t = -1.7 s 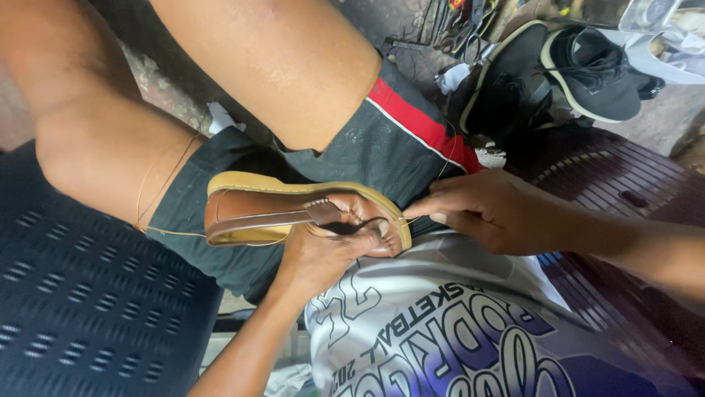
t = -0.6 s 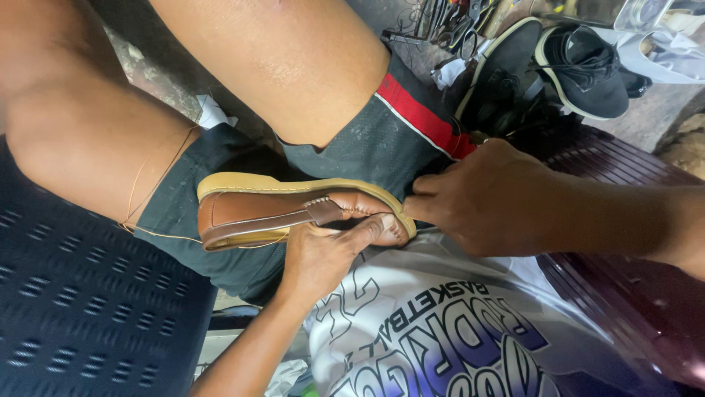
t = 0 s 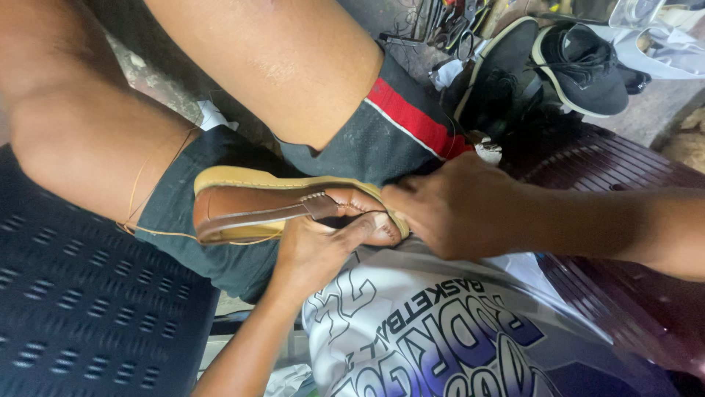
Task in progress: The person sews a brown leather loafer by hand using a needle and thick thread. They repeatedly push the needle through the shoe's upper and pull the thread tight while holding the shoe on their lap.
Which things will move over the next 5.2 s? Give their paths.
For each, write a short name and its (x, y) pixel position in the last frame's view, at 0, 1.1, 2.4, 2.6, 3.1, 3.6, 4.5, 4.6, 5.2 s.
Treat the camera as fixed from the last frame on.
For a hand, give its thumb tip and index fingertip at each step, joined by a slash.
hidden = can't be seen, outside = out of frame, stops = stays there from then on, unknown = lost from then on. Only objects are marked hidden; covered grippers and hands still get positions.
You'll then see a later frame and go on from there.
brown leather loafer: (303, 207) (319, 201) (310, 210) (317, 218) (313, 221) (311, 214) (302, 213) (298, 213) (294, 221)
stitching awl needle with handle: hidden (436, 193) (435, 205) (432, 214) (410, 223) (408, 222) (457, 149) (460, 147) hidden
thick tan thread: (138, 228) (270, 281) (157, 245) (158, 252) (146, 248) (150, 240) (149, 256) (143, 258) (153, 251)
left hand: (380, 216)/(384, 215) (272, 289)/(262, 275) (304, 232)/(303, 225) (322, 239)/(330, 232) (342, 238)/(344, 239) (335, 239)/(344, 228) (316, 235)/(319, 229) (312, 238)/(316, 233) (289, 255)/(282, 235)
right hand: (417, 219)/(404, 205) (422, 212)/(421, 199) (427, 219)/(418, 213) (425, 219)/(426, 215) (429, 238)/(423, 227) (425, 237)/(419, 225) (413, 236)/(458, 207) (413, 237)/(460, 206) (447, 219)/(493, 185)

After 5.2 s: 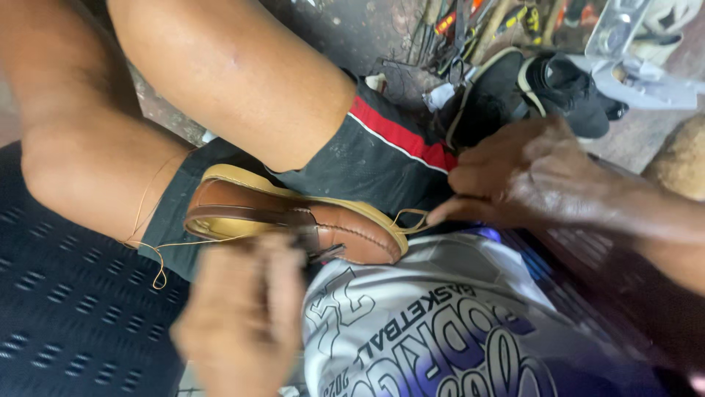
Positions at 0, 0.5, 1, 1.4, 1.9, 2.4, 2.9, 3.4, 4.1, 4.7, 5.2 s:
brown leather loafer: (297, 217) (291, 218) (287, 219) (298, 218) (302, 227) (313, 237) (319, 218) (323, 226) (306, 230) (295, 230) (286, 224)
stitching awl needle with handle: hidden hidden (482, 192) (470, 201) (457, 213) (445, 223) (426, 219) (431, 214) (418, 230) (412, 228) (395, 218)
thick tan thread: (171, 245) (186, 244) (177, 243) (177, 242) (185, 254) (180, 255) (187, 224) (168, 250) (155, 243) (144, 243) (138, 240)
left hand: (292, 249)/(286, 230) (387, 222)/(386, 214) (396, 259)/(398, 186) (427, 272)/(375, 158) (427, 271)/(373, 158) (251, 254)/(260, 238) (266, 245)/(233, 287) (80, 311)/(80, 330) (296, 244)/(279, 261) (280, 254)/(274, 258) (294, 255)/(274, 266)
right hand: (442, 223)/(484, 191) (440, 273)/(439, 215) (448, 228)/(457, 224) (437, 172)/(435, 165) (476, 227)/(451, 210) (440, 249)/(417, 204) (399, 262)/(392, 215) (406, 251)/(402, 210) (397, 273)/(384, 206) (412, 256)/(409, 222) (378, 230)/(400, 238)

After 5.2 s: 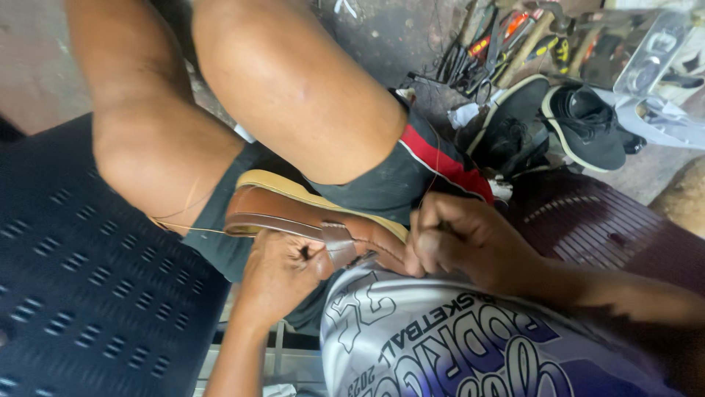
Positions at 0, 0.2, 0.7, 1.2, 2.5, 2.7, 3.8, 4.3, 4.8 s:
brown leather loafer: (325, 225) (327, 225) (331, 230) (344, 230) (329, 230) (326, 226) (332, 233) stops
stitching awl needle with handle: (430, 230) (424, 226) (408, 214) hidden hidden hidden (420, 233) (418, 229) hidden
thick tan thread: (193, 228) (196, 228) (201, 238) (181, 237) stops
left hand: (325, 255)/(304, 263) (326, 255)/(305, 265) (316, 253)/(331, 240) (373, 258)/(387, 230) (370, 264)/(392, 250) (375, 260)/(387, 242) (381, 270)/(399, 253) (376, 253)/(389, 247) (390, 252)/(401, 249)
right hand: (421, 242)/(440, 252) (385, 246)/(411, 253) (383, 222)/(406, 234) (413, 214)/(413, 226) (460, 269)/(423, 230) (459, 263)/(434, 233) (448, 233)/(406, 228) (442, 226)/(415, 227) (455, 250)/(428, 237)

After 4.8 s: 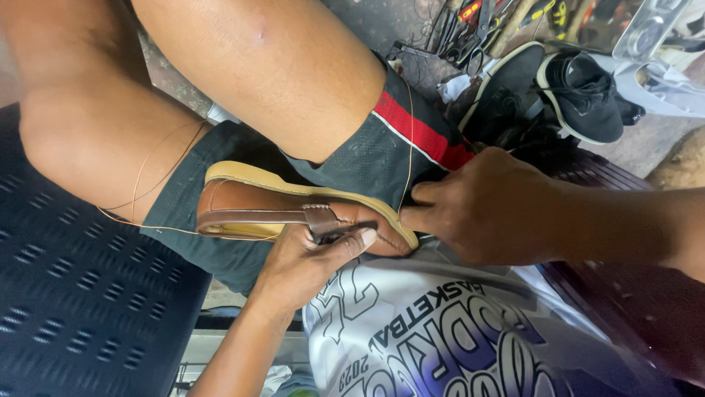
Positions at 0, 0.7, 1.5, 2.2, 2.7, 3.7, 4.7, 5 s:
brown leather loafer: (308, 212) (304, 212) (331, 200) (314, 215) (315, 217) (307, 221) stops
stitching awl needle with handle: hidden hidden (442, 207) (421, 222) (409, 224) (401, 220) hidden hidden
thick tan thread: (143, 226) (143, 226) (189, 279) (157, 251) (149, 243) stops
left hand: (373, 235)/(385, 231) (362, 240)/(369, 228) (284, 266)/(267, 255) (294, 225)/(298, 219) (335, 245)/(352, 234) (315, 249)/(332, 240) (294, 242)/(308, 233) (273, 258)/(265, 246)
right hand: (444, 231)/(414, 218) (415, 225)/(402, 215) (427, 224)/(427, 210) (429, 234)/(412, 221) (427, 237)/(413, 223) (424, 245)/(425, 225) (444, 210)/(482, 184) (449, 223)/(488, 206)

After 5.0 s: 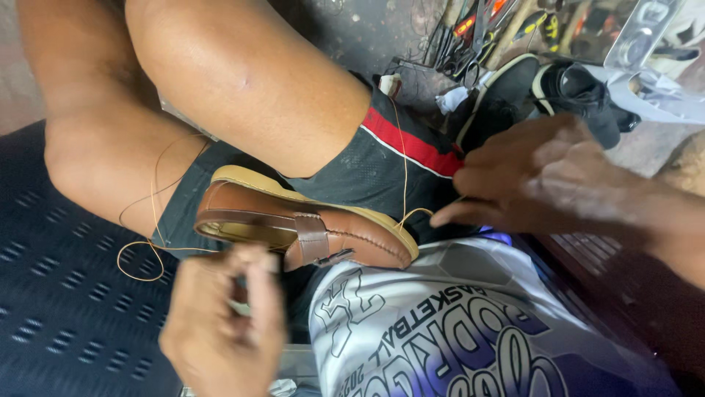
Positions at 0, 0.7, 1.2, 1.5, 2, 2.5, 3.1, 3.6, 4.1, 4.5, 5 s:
brown leather loafer: (308, 224) (299, 216) (292, 217) (295, 220) (294, 216) (296, 218) (307, 222) (302, 231) (314, 232) (320, 223) (313, 220)
stitching awl needle with handle: hidden (409, 210) (455, 184) (436, 188) (432, 191) hidden hidden hidden hidden (431, 226) (427, 215)
thick tan thread: (160, 247) (171, 252) (176, 251) (178, 256) (177, 252) (183, 249) (184, 252) (201, 246) (173, 264) (186, 251) (137, 270)
left hand: (276, 257)/(268, 246) (375, 232)/(375, 210) (389, 238)/(386, 218) (386, 233)/(382, 223) (383, 235)/(374, 226) (360, 258)/(360, 211) (450, 285)/(381, 172) (443, 277)/(365, 166) (277, 251)/(292, 243) (297, 249)/(271, 258) (38, 293)/(51, 315)
right hand: (446, 222)/(485, 205) (413, 214)/(403, 199) (422, 210)/(428, 205) (414, 213)/(419, 208) (415, 221)/(404, 201) (441, 233)/(449, 221) (425, 227)/(424, 221) (518, 170)/(496, 159) (487, 247)/(448, 196) (402, 274)/(393, 212) (396, 252)/(394, 207)

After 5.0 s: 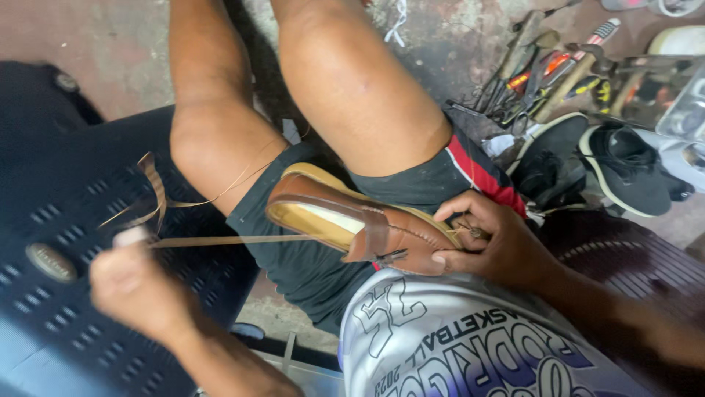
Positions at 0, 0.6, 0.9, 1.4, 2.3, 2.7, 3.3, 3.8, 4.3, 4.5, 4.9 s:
brown leather loafer: (366, 221) (367, 219) (356, 214) (358, 209) (355, 210) (351, 209) (357, 205) (351, 208) (334, 199) (335, 196) (369, 212)
stitching awl needle with handle: (473, 232) (474, 229) (491, 238) hidden hidden hidden hidden hidden hidden hidden hidden
thick tan thread: (209, 240) (219, 227) (210, 190) (234, 232) (212, 225) (198, 227) (202, 221) (205, 244) (205, 246) (208, 244) (236, 248)
white cigarette: hidden hidden hidden (547, 229) (520, 262) (517, 260) hidden hidden hidden hidden hidden
left hand: (135, 243)/(140, 263) (345, 238)/(328, 242) (339, 235)/(337, 231) (353, 221)/(335, 223) (347, 213)/(318, 225) (342, 209)/(315, 225) (343, 208)/(327, 222) (337, 205)/(329, 219) (317, 201)/(311, 214) (311, 198)/(313, 211) (353, 218)/(341, 229)
right hand: (438, 263)/(440, 221) (439, 264)/(436, 218) (489, 284)/(468, 201) (541, 240)/(557, 238) (521, 275)/(519, 272) (520, 275)/(520, 270) outside/(692, 266) (688, 260)/(687, 258) (676, 250)/(689, 249) (672, 253)/(690, 253) (640, 256)/(669, 251)

